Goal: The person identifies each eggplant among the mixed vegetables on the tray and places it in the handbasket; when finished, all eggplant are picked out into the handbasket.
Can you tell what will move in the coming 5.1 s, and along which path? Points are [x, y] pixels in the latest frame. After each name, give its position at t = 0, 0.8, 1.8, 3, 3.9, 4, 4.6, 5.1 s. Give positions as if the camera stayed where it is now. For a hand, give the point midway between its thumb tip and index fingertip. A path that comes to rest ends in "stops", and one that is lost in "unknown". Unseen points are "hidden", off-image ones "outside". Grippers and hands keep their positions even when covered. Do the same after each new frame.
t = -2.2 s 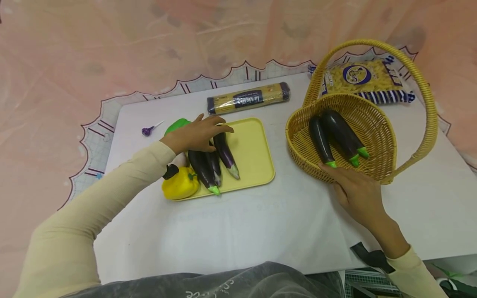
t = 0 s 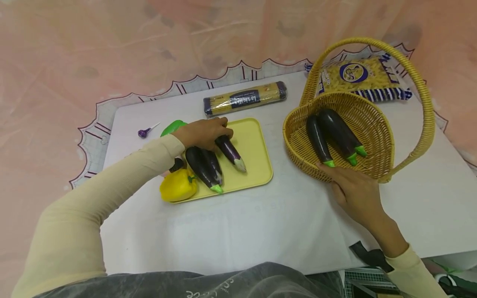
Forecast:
purple eggplant with pale stem: [228, 149] [236, 139] [267, 130] [318, 135] [342, 134] [341, 134] [327, 139] [326, 137]
left hand: [220, 147] [226, 135] [255, 126] [305, 125] [328, 125] [327, 124] [325, 125] [319, 130]

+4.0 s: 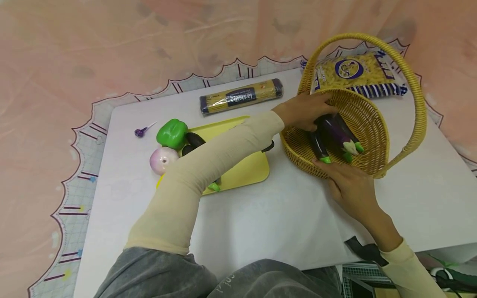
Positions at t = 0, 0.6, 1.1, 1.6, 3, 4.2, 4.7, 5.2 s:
purple eggplant with pale stem: [336, 131] [323, 135] [321, 134] [317, 131] stops
dark eggplant with grayish stem: [197, 141] [197, 141] [197, 141] [197, 141] [197, 141] [208, 160] stops
left hand: [323, 121] [320, 122] [315, 127] [288, 130] [217, 149] [205, 155] stops

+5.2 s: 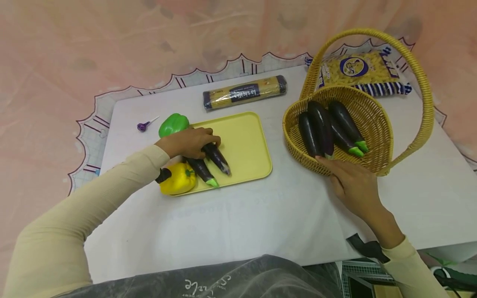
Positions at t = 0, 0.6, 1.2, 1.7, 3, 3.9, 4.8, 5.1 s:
dark eggplant with grayish stem: [215, 155] [215, 150] [225, 143] [249, 130] [307, 127] [330, 126] [348, 126] [348, 127]
left hand: [207, 152] [209, 151] [216, 140] [240, 126] [297, 118] [319, 117] [344, 113] [344, 111]

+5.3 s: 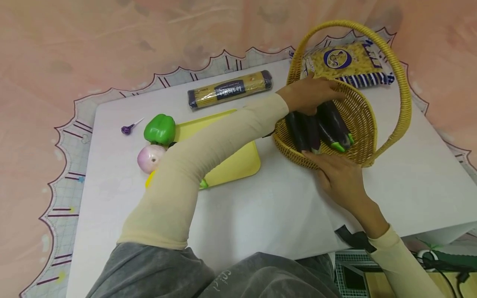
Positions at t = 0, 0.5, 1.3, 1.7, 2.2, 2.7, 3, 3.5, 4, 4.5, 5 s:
dark eggplant with green stem: [202, 182] [202, 182] [202, 182] [202, 182] [202, 182] [202, 182] [202, 182] [202, 182] [202, 182] [182, 171] [181, 171]
left hand: [328, 103] [319, 106] [268, 125] [239, 131] [216, 140] [197, 150] [192, 154] [190, 157] [193, 155] [187, 157] [182, 165]

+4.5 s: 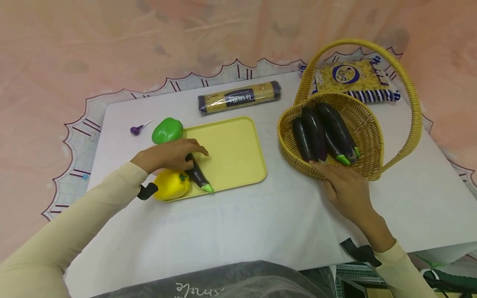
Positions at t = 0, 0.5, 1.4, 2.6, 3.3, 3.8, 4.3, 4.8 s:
dark eggplant with green stem: [195, 172] [194, 172] [204, 164] [212, 156] [214, 154] [227, 147] [249, 138] [278, 132]
left hand: [195, 160] [190, 167] [197, 166] [206, 157] [208, 156] [220, 149] [242, 138] [268, 129]

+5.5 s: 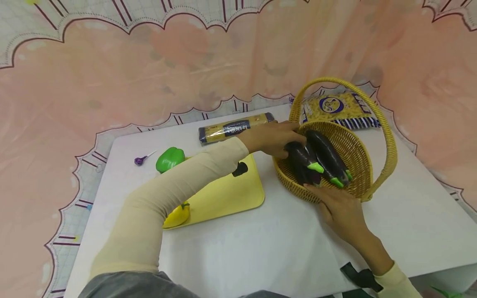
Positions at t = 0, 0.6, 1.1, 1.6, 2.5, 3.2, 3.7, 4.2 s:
dark eggplant with green stem: [300, 155] [316, 157] [329, 159] [330, 162] [324, 164] stops
left hand: [291, 151] [307, 153] [320, 149] [321, 151] [320, 151] [282, 147] [247, 160] [224, 171]

